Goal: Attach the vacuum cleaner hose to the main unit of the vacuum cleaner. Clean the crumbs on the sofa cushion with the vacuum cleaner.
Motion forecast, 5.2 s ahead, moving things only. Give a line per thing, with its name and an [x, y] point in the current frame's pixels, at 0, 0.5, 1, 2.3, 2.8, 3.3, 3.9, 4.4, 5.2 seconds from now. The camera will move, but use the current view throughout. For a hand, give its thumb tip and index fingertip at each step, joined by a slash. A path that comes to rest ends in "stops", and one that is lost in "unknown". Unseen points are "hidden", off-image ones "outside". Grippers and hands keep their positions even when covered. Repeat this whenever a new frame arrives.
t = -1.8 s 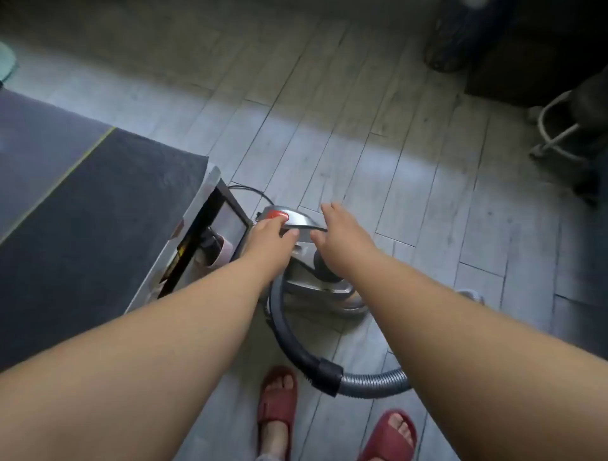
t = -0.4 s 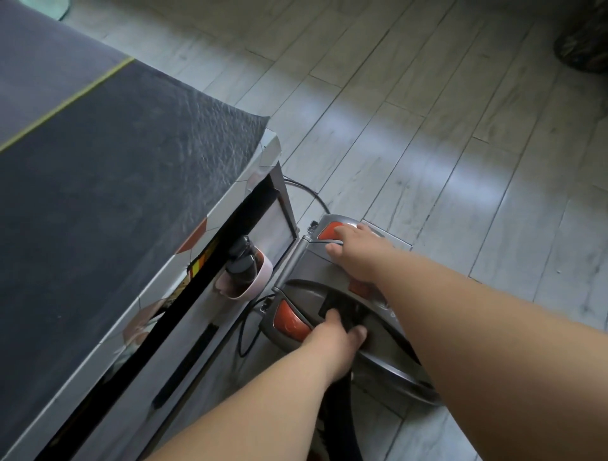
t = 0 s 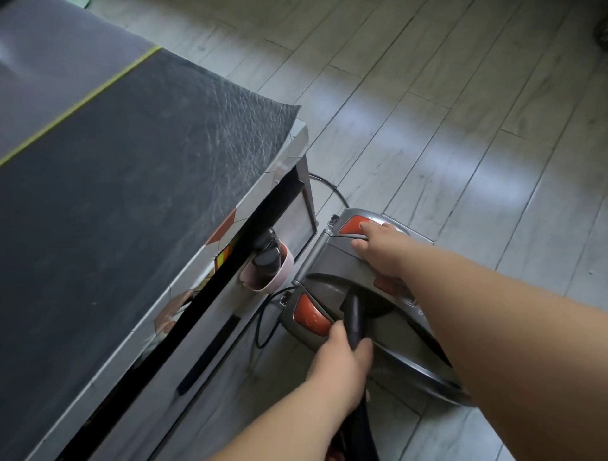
gray vacuum hose with black handle: [357, 423] [343, 398] [349, 387] [523, 448] outside hidden hidden hidden hidden
left hand: [367, 337]/[354, 326] [341, 286]/[326, 278] [348, 269]/[334, 265] [447, 230]/[431, 233] outside/[585, 246] unknown
right hand: [355, 238]/[359, 230] [361, 239]/[361, 234] [359, 242]/[355, 233] [523, 240]/[520, 206] outside unknown

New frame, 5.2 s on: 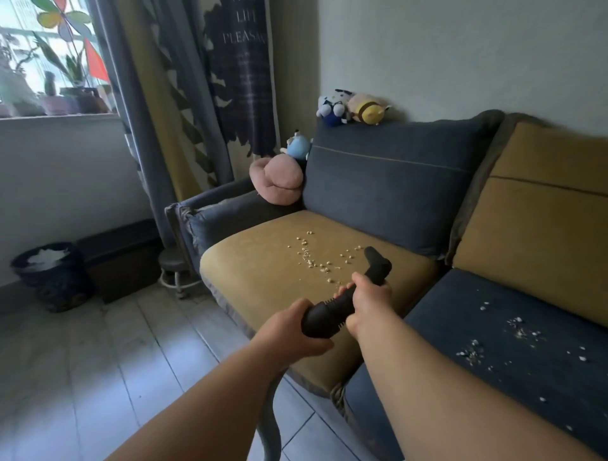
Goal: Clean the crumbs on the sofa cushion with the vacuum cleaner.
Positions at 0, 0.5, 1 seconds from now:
gray vacuum hose with black handle: [325, 318] [328, 291] [341, 283]
left hand: [331, 344]/[320, 318] [329, 312]/[322, 290] [344, 306]/[329, 285]
right hand: [352, 278]/[368, 276] [354, 257]/[364, 262] [353, 259]/[384, 261]

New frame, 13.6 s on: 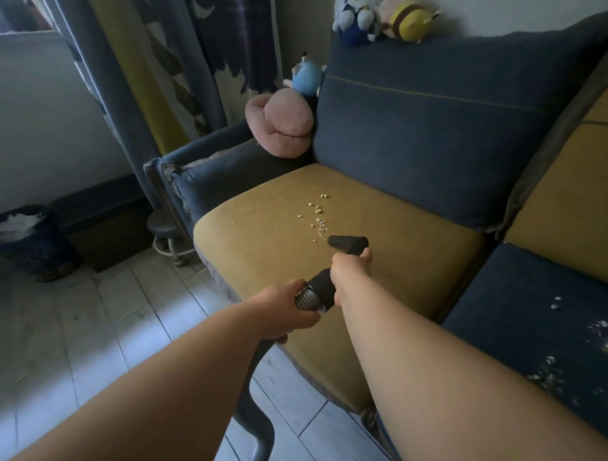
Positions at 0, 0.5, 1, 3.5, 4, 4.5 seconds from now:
gray vacuum hose with black handle: [319, 290] [320, 284] [305, 281] [369, 280] [317, 257] [302, 255]
left hand: [316, 316]/[310, 299] [317, 311]/[312, 295] [304, 305]/[297, 290] [371, 306]/[365, 286] [318, 277]/[311, 266] [302, 273]/[297, 262]

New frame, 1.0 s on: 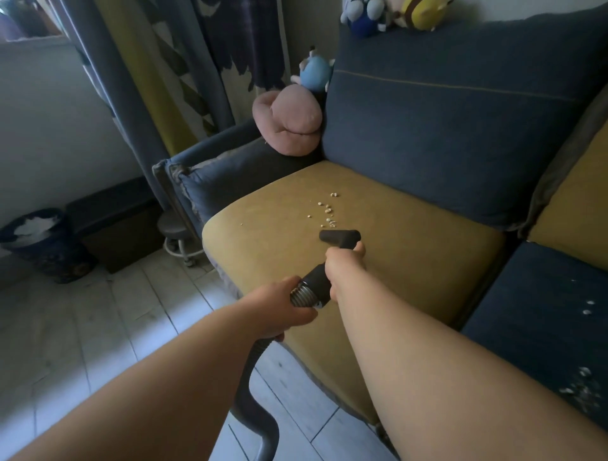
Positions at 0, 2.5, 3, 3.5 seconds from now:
gray vacuum hose with black handle: [315, 286] [383, 285] [328, 261] [312, 259]
left hand: [314, 313]/[307, 296] [386, 313]/[379, 292] [328, 282]/[322, 270] [312, 278]/[306, 266]
right hand: [332, 253]/[352, 242] [405, 252]/[424, 246] [343, 231]/[362, 222] [325, 229]/[343, 221]

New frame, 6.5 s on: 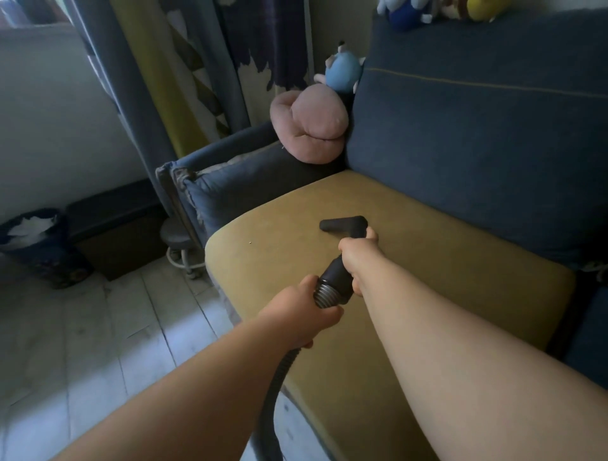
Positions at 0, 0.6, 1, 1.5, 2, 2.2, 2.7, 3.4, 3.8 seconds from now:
gray vacuum hose with black handle: [335, 282] [272, 330] [258, 337] [242, 368] [232, 354] [260, 352] [261, 422] [260, 332] [250, 303]
left hand: [338, 311]/[325, 292] [277, 369]/[267, 346] [262, 376]/[248, 360] [245, 420]/[232, 395] [238, 398]/[223, 377] [263, 396]/[249, 372] outside/[248, 447] [260, 373]/[245, 352] [251, 336]/[236, 319]
right hand: [344, 246]/[364, 230] [279, 282]/[304, 257] [265, 285]/[291, 260] [250, 311]/[278, 282] [238, 301]/[266, 274] [267, 297]/[293, 273] [273, 359]/[303, 319] [270, 294]/[303, 269] [255, 270]/[280, 248]

